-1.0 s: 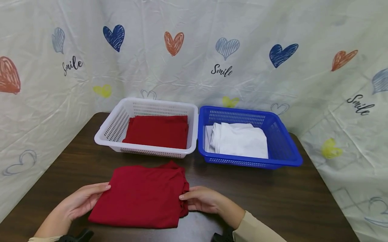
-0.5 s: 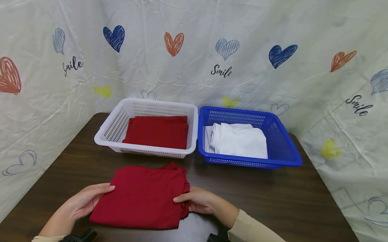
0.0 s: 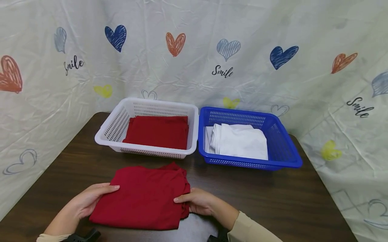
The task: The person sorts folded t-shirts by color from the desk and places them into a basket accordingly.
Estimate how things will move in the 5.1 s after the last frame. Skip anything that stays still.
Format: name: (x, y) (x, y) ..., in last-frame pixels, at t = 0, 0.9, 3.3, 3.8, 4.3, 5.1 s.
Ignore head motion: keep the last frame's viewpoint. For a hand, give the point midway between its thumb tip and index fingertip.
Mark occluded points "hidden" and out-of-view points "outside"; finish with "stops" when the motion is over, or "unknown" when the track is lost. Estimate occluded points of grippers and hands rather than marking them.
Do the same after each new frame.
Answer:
folded red t-shirt: (142, 198) (144, 197) (141, 191) (141, 181) (141, 172) (143, 147)
right hand: (177, 199) (178, 199) (183, 190) (184, 181) (184, 172) (187, 149)

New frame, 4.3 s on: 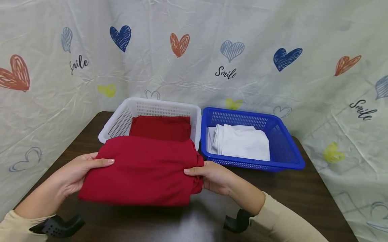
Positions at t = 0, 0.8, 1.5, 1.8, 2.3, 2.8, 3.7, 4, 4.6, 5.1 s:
folded red t-shirt: (144, 171) (147, 147) (152, 127) (154, 120) (155, 111) (157, 107) (159, 113) (158, 117) (158, 124) (156, 127)
left hand: (118, 157) (124, 135) (131, 113) (134, 107) (136, 99) (138, 96) (142, 103) (141, 110) (145, 118) (144, 120)
right hand: (188, 171) (190, 149) (194, 126) (195, 119) (194, 110) (194, 107) (191, 111) (189, 115) (188, 120) (188, 119)

